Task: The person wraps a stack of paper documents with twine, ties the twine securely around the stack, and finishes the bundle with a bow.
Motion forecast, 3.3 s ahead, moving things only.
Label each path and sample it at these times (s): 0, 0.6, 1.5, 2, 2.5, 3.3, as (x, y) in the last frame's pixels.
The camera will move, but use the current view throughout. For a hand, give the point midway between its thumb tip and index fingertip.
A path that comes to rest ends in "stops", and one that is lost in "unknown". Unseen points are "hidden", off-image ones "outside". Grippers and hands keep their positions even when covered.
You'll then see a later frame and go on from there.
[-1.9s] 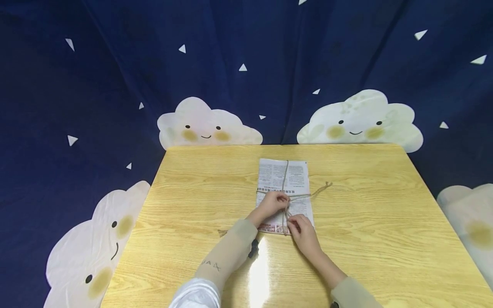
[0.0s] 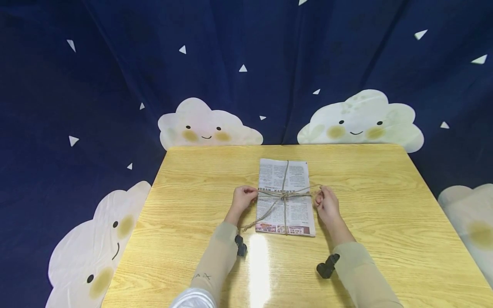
left hand: (259, 193) (257, 193) (255, 191) (257, 185) (258, 185) (242, 154)
right hand: (322, 187) (325, 188) (325, 183) (314, 175) (314, 180) (337, 147)

